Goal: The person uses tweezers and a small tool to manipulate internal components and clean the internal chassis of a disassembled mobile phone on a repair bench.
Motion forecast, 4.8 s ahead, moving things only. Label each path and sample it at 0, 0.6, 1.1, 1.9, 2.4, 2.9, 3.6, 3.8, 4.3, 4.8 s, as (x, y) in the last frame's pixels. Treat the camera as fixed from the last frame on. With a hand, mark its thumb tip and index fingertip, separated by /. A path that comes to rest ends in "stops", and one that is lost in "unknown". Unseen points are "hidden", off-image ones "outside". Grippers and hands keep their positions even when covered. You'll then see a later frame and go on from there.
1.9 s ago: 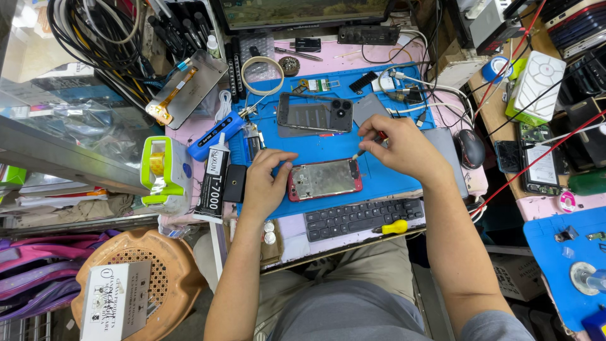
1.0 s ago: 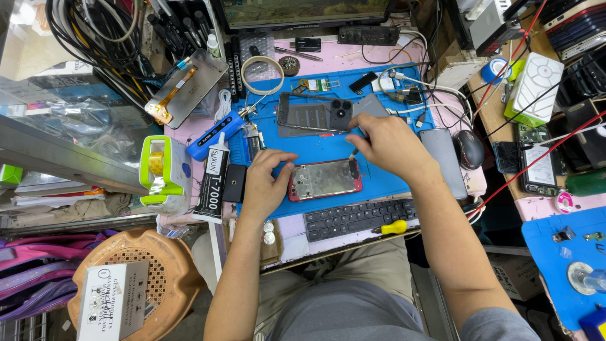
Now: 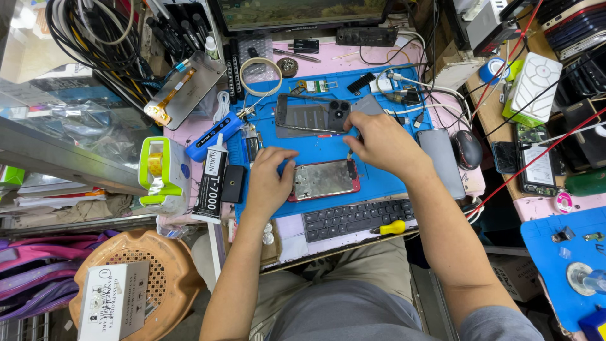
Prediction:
precision screwdriver with red cap: (357, 143) (354, 141) (351, 144) (356, 142) (353, 146) (327, 151) (326, 159) (358, 153) (369, 156) (365, 159)
left hand: (292, 162)/(295, 154) (314, 148)/(314, 140) (316, 141)/(311, 136) (289, 156)/(285, 155) (294, 161)/(290, 159) (291, 158)/(290, 157) (299, 168)/(297, 163) (301, 170)/(299, 156) (292, 164)/(295, 158) (293, 164)/(294, 159)
right hand: (346, 140)/(348, 129) (345, 147)/(350, 132) (346, 143)/(348, 130) (347, 145)/(352, 131) (351, 149)/(350, 135) (327, 154)/(326, 143) (325, 165)/(326, 149) (352, 160)/(349, 144) (363, 163)/(360, 149) (360, 166)/(358, 157)

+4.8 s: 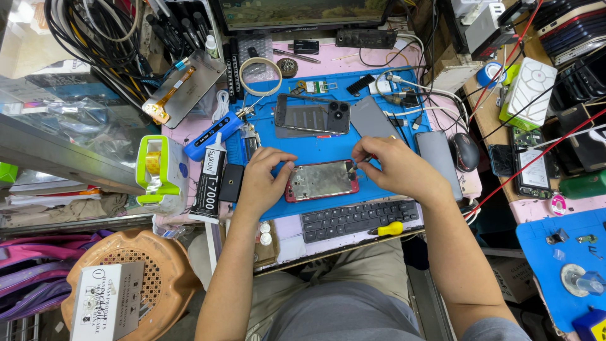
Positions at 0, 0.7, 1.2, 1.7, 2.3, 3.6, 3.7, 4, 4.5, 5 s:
left hand: (292, 164)/(293, 159) (292, 165)/(293, 159) (289, 165)/(291, 160) (291, 164)/(292, 159) (292, 164)/(293, 159) (316, 149)/(312, 147) (316, 146)/(311, 143) (315, 141)/(309, 137) (314, 167)/(306, 158) (317, 173)/(312, 163)
right hand: (360, 166)/(357, 157) (350, 158)/(348, 140) (349, 155)/(349, 143) (348, 151)/(356, 145) (349, 156)/(353, 146) (350, 158)/(353, 144) (352, 159)/(354, 146) (366, 152)/(369, 139) (363, 157)/(365, 142) (358, 163)/(360, 148)

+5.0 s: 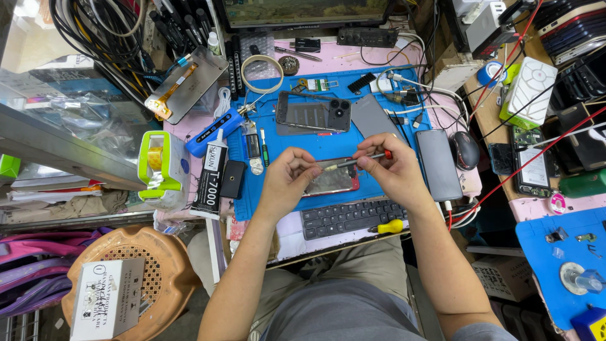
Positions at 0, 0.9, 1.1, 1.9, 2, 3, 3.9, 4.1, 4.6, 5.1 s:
precision screwdriver with red cap: (358, 162) (375, 164) (375, 165) (367, 166) (368, 165) (364, 164) (366, 163) (367, 164) (364, 168) (369, 161)
left hand: (318, 170)/(313, 161) (294, 160)/(291, 152) (289, 164)/(288, 158) (288, 165)/(288, 160) (289, 165)/(288, 160) (294, 155)/(293, 150) (302, 141)/(297, 144) (298, 155)/(290, 155) (293, 159)/(290, 156) (298, 163)/(298, 159)
right hand: (359, 161)/(361, 146) (371, 166)/(376, 150) (370, 167)/(375, 150) (362, 171)/(363, 159) (357, 169)/(360, 156) (354, 167)/(355, 152) (359, 164)/(357, 150) (354, 164)/(358, 150) (356, 170)/(355, 157) (359, 166)/(360, 154)

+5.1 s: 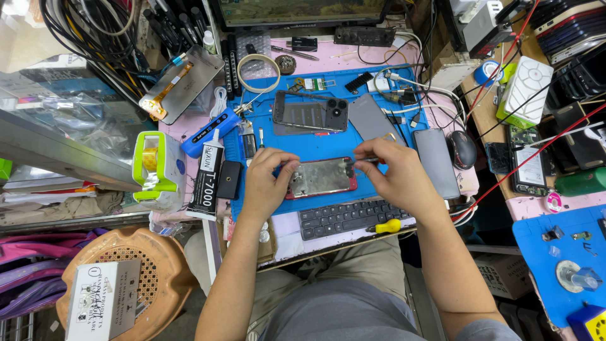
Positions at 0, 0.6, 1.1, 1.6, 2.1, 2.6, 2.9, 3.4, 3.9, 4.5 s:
precision screwdriver with red cap: (367, 161) (356, 162) (353, 168) (351, 164) (361, 159) (375, 164) (371, 168) (365, 173) stops
left hand: (296, 163)/(296, 159) (315, 167)/(317, 164) (315, 167)/(317, 167) (312, 162)/(316, 162) (324, 169)/(328, 167) (304, 193)/(294, 151) (306, 201)/(297, 150) stops
right hand: (357, 166)/(358, 153) (356, 167)/(358, 154) (354, 176)/(353, 165) (356, 170)/(360, 165) (355, 166)/(374, 146) (371, 170)/(375, 147) (365, 177)/(366, 155) (357, 180)/(359, 165) (352, 175)/(354, 162) (354, 174)/(352, 161)

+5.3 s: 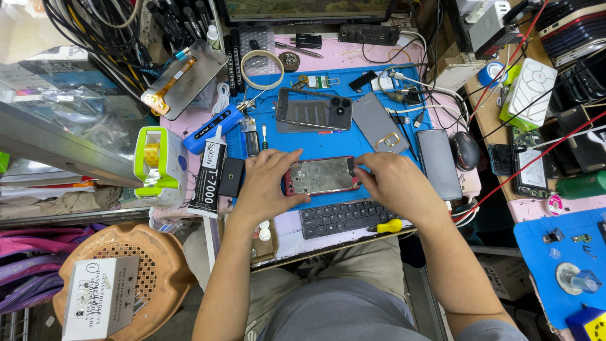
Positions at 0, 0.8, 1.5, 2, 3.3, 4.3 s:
precision screwdriver with red cap: (365, 170) (359, 176) (354, 139) (352, 153) (364, 153) (379, 160)
left hand: (309, 205)/(300, 151) (309, 206)/(299, 153) (310, 200)/(300, 153) (304, 173)/(303, 155) (323, 155)/(324, 152) (323, 167)/(324, 157)
right hand: (355, 173)/(359, 163) (356, 183)/(356, 172) (352, 141)/(352, 135) (355, 154)/(354, 147) (365, 154)/(365, 147) (370, 160)/(381, 148)

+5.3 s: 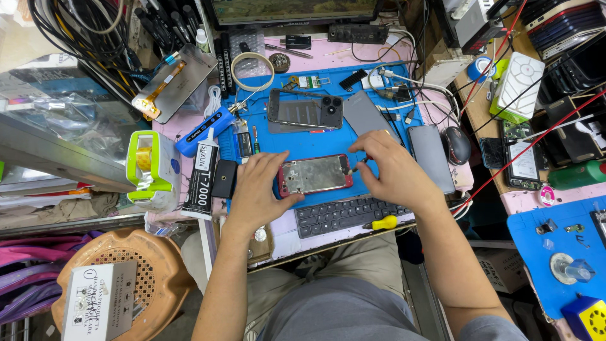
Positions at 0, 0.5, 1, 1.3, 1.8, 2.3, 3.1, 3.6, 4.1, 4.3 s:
precision screwdriver with red cap: (364, 161) (362, 162) (359, 163) (362, 161) (358, 163) (368, 160) (357, 163) (365, 149) stops
left hand: (302, 201)/(286, 154) (302, 203)/(286, 152) (303, 202)/(288, 152) (303, 202)/(288, 152) (289, 154)/(289, 144) (304, 143)/(301, 139) (314, 165)/(310, 156) (315, 182)/(304, 149) (304, 207)/(290, 156) (304, 206)/(290, 156)
right hand: (356, 166)/(356, 152) (356, 165)/(346, 141) (351, 163)/(355, 148) (351, 158)/(356, 150) (349, 166)/(350, 157) (365, 163)/(363, 145) (357, 169)/(357, 155) (361, 156)/(373, 134) (363, 147)/(369, 130) (352, 150)/(363, 139)

